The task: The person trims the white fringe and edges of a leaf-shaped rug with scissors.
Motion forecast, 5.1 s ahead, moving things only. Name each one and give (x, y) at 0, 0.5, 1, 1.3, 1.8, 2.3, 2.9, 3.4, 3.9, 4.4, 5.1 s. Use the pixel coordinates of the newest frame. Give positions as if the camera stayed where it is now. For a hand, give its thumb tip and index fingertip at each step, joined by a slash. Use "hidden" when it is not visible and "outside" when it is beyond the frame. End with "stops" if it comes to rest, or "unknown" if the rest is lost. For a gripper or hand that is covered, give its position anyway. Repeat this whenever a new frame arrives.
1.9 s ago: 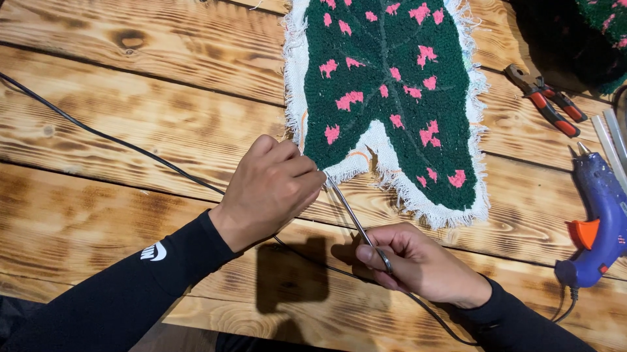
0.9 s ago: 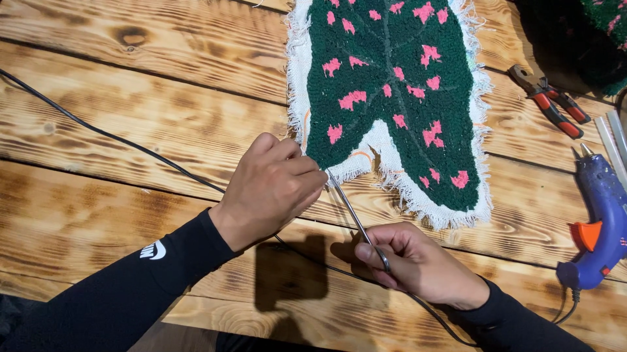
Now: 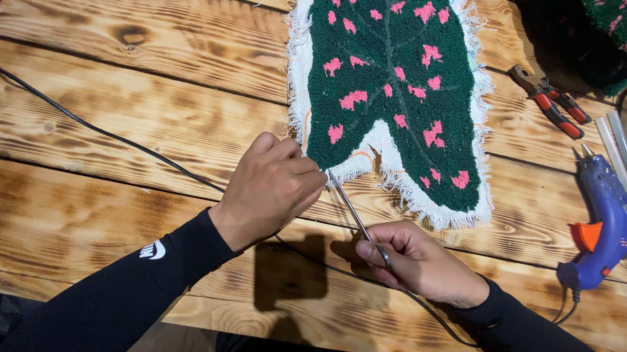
green leaf-shaped rug with pink spots and white fringe: (390, 64) (390, 64) (433, 75) (451, 82) (411, 76) (401, 69) (417, 75) (415, 73) (415, 73) stops
silver metal scissors: (360, 223) (362, 227) (452, 202) (485, 173) (472, 148) (469, 144) (399, 261) (390, 264) (386, 268) (377, 264) (379, 268)
left hand: (319, 190)/(311, 189) (319, 189)/(313, 187) (341, 201)/(340, 184) (356, 203)/(355, 194) (345, 212)/(347, 201) (340, 215)/(345, 208) (348, 216)/(350, 211) (346, 218)/(350, 212) (351, 220)/(352, 211) stops
right hand: (359, 245)/(377, 273) (362, 248)/(384, 276) (449, 225)/(452, 252) (487, 195)/(474, 226) (454, 167)/(454, 191) (447, 166)/(446, 190) (408, 286)/(414, 322) (401, 288)/(406, 325) (387, 289)/(398, 329) (376, 286)/(387, 323) (378, 286)/(392, 324)

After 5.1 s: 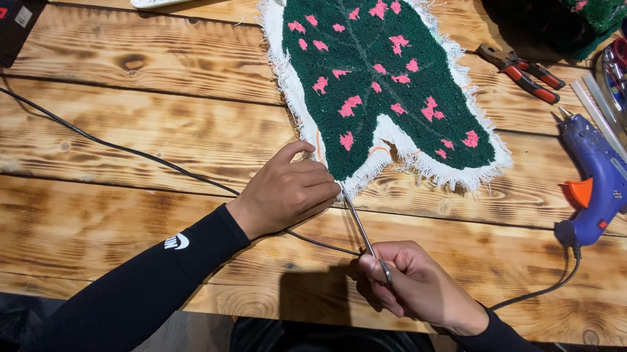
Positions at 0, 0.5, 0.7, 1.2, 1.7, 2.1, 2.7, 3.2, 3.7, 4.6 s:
green leaf-shaped rug with pink spots and white fringe: (371, 66) (371, 66) (371, 67) (372, 72) (360, 92) (358, 99) (349, 101) (303, 84) (301, 73) (283, 84)
silver metal scissors: (365, 239) (365, 238) (377, 242) (479, 139) (476, 142) (458, 54) (457, 28) (365, 2) outside (409, 181)
left hand: (334, 199)/(331, 192) (335, 200)/(330, 193) (331, 196)/(339, 178) (323, 180)/(329, 174) (334, 211)/(340, 198) (265, 39)/(252, 41) (245, 71)/(241, 45) (199, 90)/(196, 70) (201, 79)/(195, 53) (351, 221)/(351, 196)
right hand: (365, 255)/(382, 287) (363, 259)/(377, 285) (383, 261)/(397, 294) (461, 170)/(448, 165) (461, 164)/(453, 174) (440, 91)/(464, 84) (433, 66)/(447, 57) (363, 43)/(370, 33) (364, 27)/(374, 18) (421, 209)/(419, 209)

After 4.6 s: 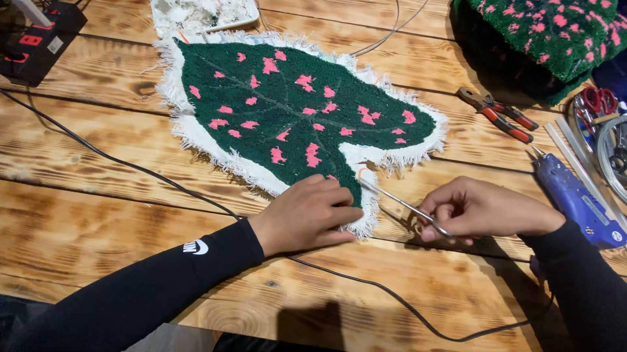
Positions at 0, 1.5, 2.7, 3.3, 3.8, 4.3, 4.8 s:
green leaf-shaped rug with pink spots and white fringe: (294, 112) (302, 119) (308, 116) (305, 114) stops
silver metal scissors: (409, 207) (410, 266) (418, 271) (415, 274) (402, 279) stops
left hand: (352, 244)/(353, 220) (353, 237)/(351, 230) (362, 226)/(362, 219) (363, 227)/(370, 219) stops
right hand: (419, 235)/(417, 235) (424, 292)/(448, 309) (422, 293)/(440, 319) (418, 297)/(434, 326) (399, 300)/(406, 327) (394, 300)/(401, 325) (398, 300)/(408, 328)

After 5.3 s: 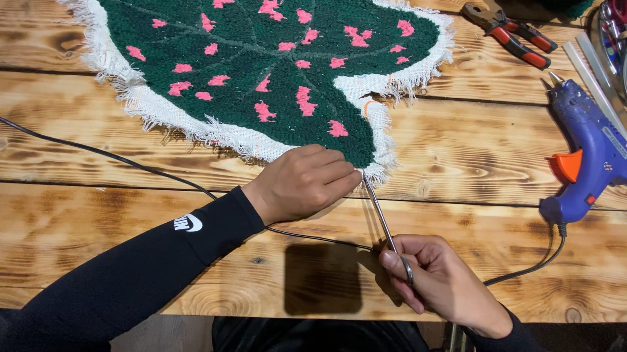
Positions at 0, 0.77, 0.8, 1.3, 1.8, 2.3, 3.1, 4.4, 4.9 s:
silver metal scissors: (388, 233) (393, 235) (393, 235) (399, 244) (388, 238) (382, 236) (376, 228) stops
left hand: (350, 185)/(352, 176) (350, 184)/(352, 175) (351, 184)/(352, 175) (345, 185)/(348, 175) (336, 183)/(335, 178) (335, 179)/(331, 175) (338, 180)/(338, 173) stops
right hand: (384, 252)/(395, 282) (392, 252)/(403, 285) (393, 251)/(404, 286) (400, 266)/(409, 297) (392, 261)/(400, 292) (387, 259)/(394, 283) (376, 253)/(382, 276) (370, 249)/(375, 274) (372, 249)/(376, 274)

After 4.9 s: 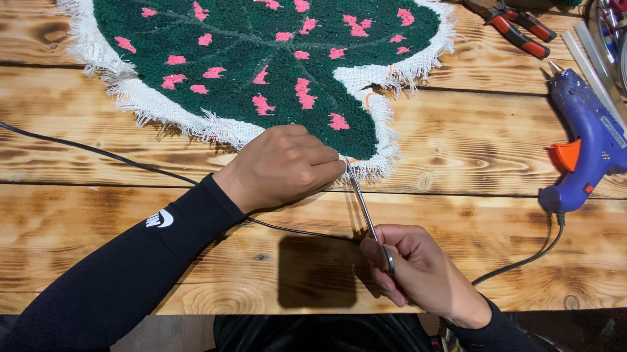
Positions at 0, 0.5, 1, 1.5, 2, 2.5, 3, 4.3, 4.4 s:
green leaf-shaped rug with pink spots and white fringe: (266, 42) (265, 47) (268, 54) (276, 56) stops
silver metal scissors: (370, 223) (373, 225) (391, 219) (391, 220) (389, 221) (385, 216) (387, 218) (379, 205) (379, 206)
left hand: (330, 175)/(333, 169) (335, 170)/(329, 163) (344, 162)/(338, 163) (345, 173)/(345, 168) (344, 176)/(349, 167) stops
right hand: (368, 243)/(373, 269) (376, 248)/(381, 274) (392, 245)/(398, 269) (398, 243)/(399, 270) (390, 241)/(399, 269) (381, 238)/(392, 265) (387, 239)/(396, 268) (375, 223)/(368, 250) (374, 224)/(360, 247)

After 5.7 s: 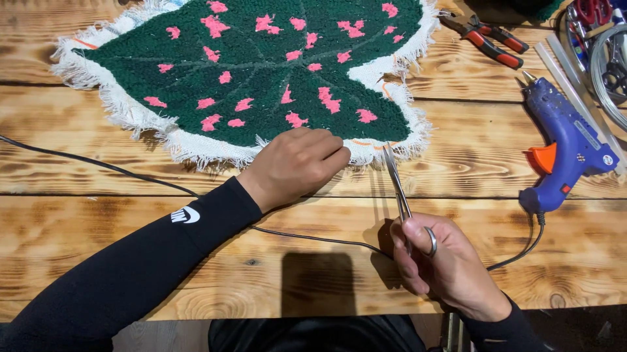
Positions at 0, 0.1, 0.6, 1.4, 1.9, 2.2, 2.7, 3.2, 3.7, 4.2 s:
silver metal scissors: (404, 205) (397, 206) (384, 208) (387, 209) (387, 205) (388, 201) (389, 200) (383, 197) (383, 199) (378, 193)
left hand: (333, 162)/(334, 159) (334, 161)/(340, 156) (339, 163)/(348, 155) (344, 166)/(352, 156) stops
right hand: (410, 220)/(402, 249) (405, 224)/(400, 253) (392, 222)/(397, 255) (390, 228)/(404, 259) (389, 222)/(398, 251) (390, 217)/(407, 250) (395, 216)/(407, 251) (386, 217)/(402, 248) (386, 219)/(403, 250) (381, 210)/(400, 243)

